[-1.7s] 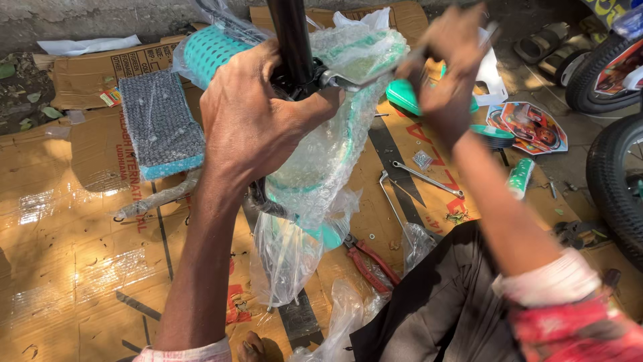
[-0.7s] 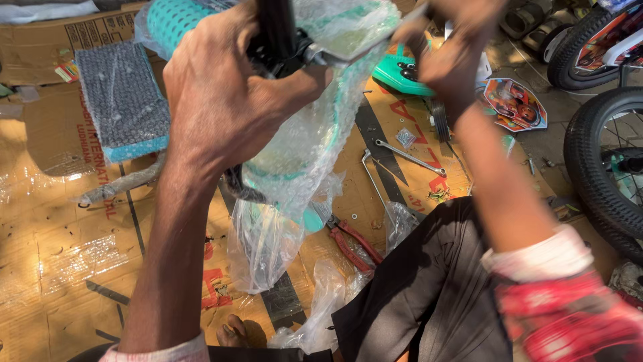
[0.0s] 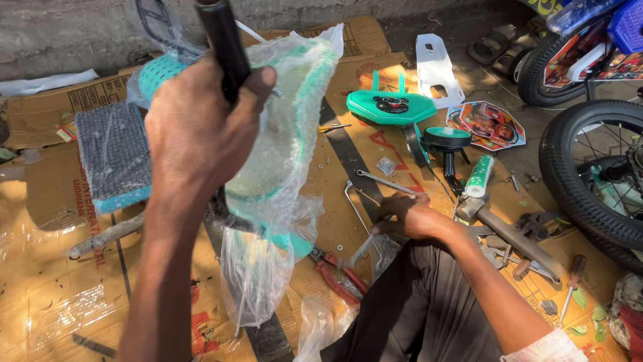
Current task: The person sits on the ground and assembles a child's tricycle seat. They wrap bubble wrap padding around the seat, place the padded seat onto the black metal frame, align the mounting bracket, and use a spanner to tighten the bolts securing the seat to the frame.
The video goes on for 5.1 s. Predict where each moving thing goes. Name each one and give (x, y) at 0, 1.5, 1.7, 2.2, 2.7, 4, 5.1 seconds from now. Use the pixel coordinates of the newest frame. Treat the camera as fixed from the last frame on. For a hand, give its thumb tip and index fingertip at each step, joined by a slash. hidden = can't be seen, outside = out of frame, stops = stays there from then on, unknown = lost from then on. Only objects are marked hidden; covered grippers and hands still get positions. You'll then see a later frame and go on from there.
plastic-wrapped teal saddle with black post: (276, 141) (399, 16) (399, 38) stops
steel ring spanner: (360, 251) (374, 240) stops
crumpled white wrapping: (333, 38) (333, 38) (333, 38) (301, 38) (321, 64) hidden hidden
bubble-wrapped padded seat with backrest: (113, 154) (113, 154) (113, 154) (113, 154) (113, 154) (113, 154) (32, 158)
thin black wire stay: (161, 228) (161, 228) (161, 228) (161, 228) (161, 228) (161, 228) (205, 224)
left hand: (275, 73)/(242, 95) (300, 258)/(275, 225) (284, 249)/(252, 228) (281, 241)/(254, 224) (278, 240)/(250, 219) (151, 186)/(168, 187) outside
right hand: (374, 227)/(373, 216) (400, 12)/outside (394, 40)/(398, 23) (297, 70)/(299, 58) (383, 76)/(387, 72) (393, 201)/(386, 193) (207, 174)/(192, 166)

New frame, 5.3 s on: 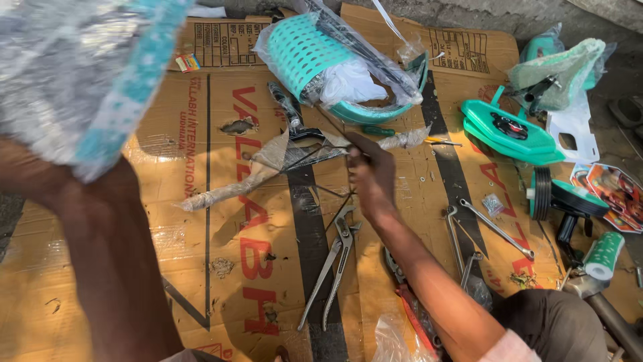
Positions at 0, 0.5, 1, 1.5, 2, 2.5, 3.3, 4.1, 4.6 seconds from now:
bubble-wrapped padded seat with backrest: (80, 70) (261, 204) (365, 250) (356, 232) (351, 216) (355, 218) (382, 253) stops
thin black wire stay: (327, 176) (442, 192) (432, 202) stops
black metal seat frame: (364, 50) (364, 50) (364, 50) (364, 50) (350, 48) (454, 79) (360, 191) (335, 191) (238, 157)
long clear plastic bag: (374, 58) (374, 58) (374, 58) (374, 58) (355, 54) (459, 94) (379, 193) (390, 218) (560, 201)
left hand: (39, 110)/(42, 105) (129, 150)/(145, 140) (314, 121)/(331, 135) (335, 200)/(331, 185) (330, 198)/(315, 192) (320, 179)/(311, 177) (266, 151)/(268, 157) (253, 147)/(252, 136) (146, 129)/(154, 123)
right hand: (353, 152)/(348, 138) (456, 208)/(465, 209) (394, 259)/(388, 227) (385, 167)/(391, 155) (360, 80)/(382, 74) (483, 149)/(484, 163) (468, 227)/(486, 194) (513, 196)/(485, 198) (637, 221)/(632, 203)

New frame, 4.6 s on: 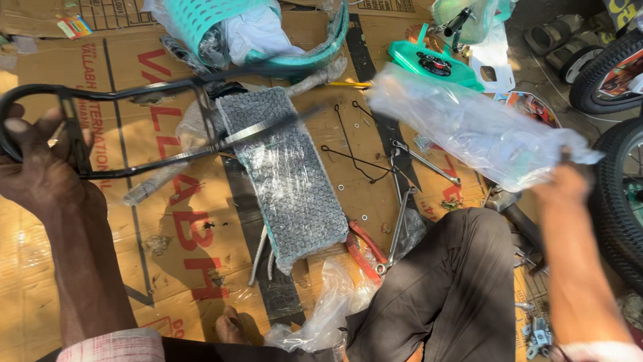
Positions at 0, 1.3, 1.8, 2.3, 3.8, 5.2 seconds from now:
bubble-wrapped padded seat with backrest: (283, 173) (283, 173) (278, 186) (364, 195) (314, 206) (312, 212)
black metal seat frame: (146, 126) (209, 116) (211, 115) (262, 97) (254, 102) (254, 102)
long clear plastic bag: (477, 129) (416, 230) (398, 256) stops
left hand: (11, 102)/(23, 96) (150, 131)/(95, 129) (128, 137)/(138, 140) (187, 119)/(209, 129) (310, 158)/(293, 154) (313, 164)/(300, 162)
right hand: (539, 136)/(536, 121) (367, 285)/(387, 273) (311, 186)/(329, 169) (386, 191)/(376, 184) (328, 163)/(338, 146) (328, 154)/(335, 149)

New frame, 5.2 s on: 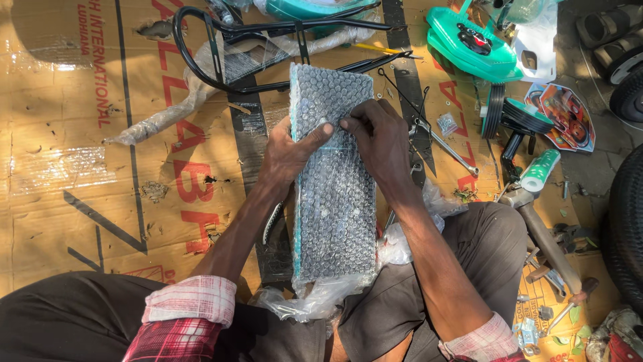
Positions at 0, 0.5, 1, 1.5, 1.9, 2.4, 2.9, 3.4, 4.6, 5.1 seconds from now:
bubble-wrapped padded seat with backrest: (335, 179) (334, 180) (336, 183) (339, 187) (340, 190) (342, 188) (341, 189) (342, 190) (339, 190) (331, 167)
left hand: (329, 130)/(314, 126) (312, 121)/(317, 130) (313, 124)/(314, 133) (317, 124)/(316, 131) (319, 126)/(317, 137) (321, 128)/(319, 130) (317, 125)/(313, 126) (319, 120)/(317, 124) (315, 122)/(302, 119) (312, 118)/(323, 122)
right hand: (347, 122)/(355, 117) (354, 129)/(355, 113) (367, 117)/(367, 109) (336, 133)/(332, 119) (339, 142)/(340, 136) (337, 131)/(346, 129) (339, 138)/(338, 123) (342, 142)/(342, 125) (341, 136)/(337, 123) (404, 128)/(389, 137)

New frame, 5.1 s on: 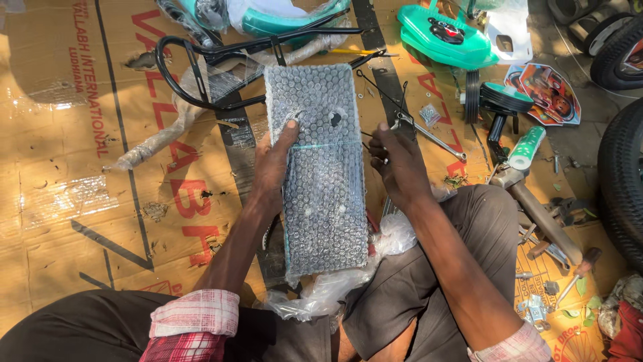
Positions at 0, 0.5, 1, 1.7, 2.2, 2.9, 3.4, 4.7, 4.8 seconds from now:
bubble-wrapped padded seat with backrest: (320, 169) (332, 171) (337, 185) (233, 133) (57, 105) (223, 48) (316, 20) (333, 32) (326, 24)
black metal seat frame: (253, 60) (253, 60) (253, 60) (253, 60) (267, 65) (474, 71) (345, 65) (336, 56) (336, 58)
left hand: (293, 124)/(307, 127) (282, 107)/(293, 133) (283, 119)/(291, 127) (107, 30)/(132, 25) outside outside outside outside outside
right hand: (385, 124)/(373, 134) (370, 91)/(360, 92) (362, 100)/(345, 109) (306, 94)/(298, 106) (241, 110)/(239, 103) outside outside outside outside

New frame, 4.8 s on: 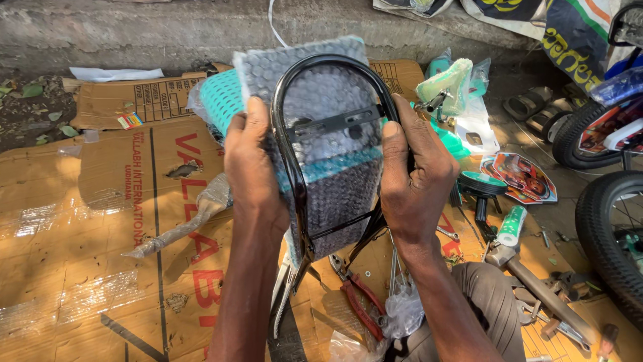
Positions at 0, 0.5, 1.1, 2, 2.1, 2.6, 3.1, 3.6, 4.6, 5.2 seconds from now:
bubble-wrapped padded seat with backrest: (323, 156) (340, 156) (337, 154) (355, 161) (361, 159) (367, 152) (318, 194) (318, 223) (280, 249) (278, 251)
black metal seat frame: (332, 176) (348, 171) (348, 174) (365, 177) (368, 177) (374, 173) (324, 248) (316, 278) (302, 285) (300, 286)
left hand: (249, 101)/(273, 103) (274, 102)/(298, 107) (273, 125)/(303, 118) (332, 132)/(335, 119) (335, 130)/(337, 116) (369, 139)/(330, 109) (333, 225)/(308, 170) (349, 215)/(320, 201) (334, 235)/(311, 199) (335, 241)/(315, 201)
right hand: (393, 127)/(400, 97) (405, 127)/(412, 97) (405, 126)/(409, 100) (437, 69)/(411, 130) (425, 62)/(385, 121) (417, 82)/(382, 88) (379, 174)/(347, 165) (371, 203)/(340, 203) (365, 232)/(361, 232) (348, 232)/(345, 223)

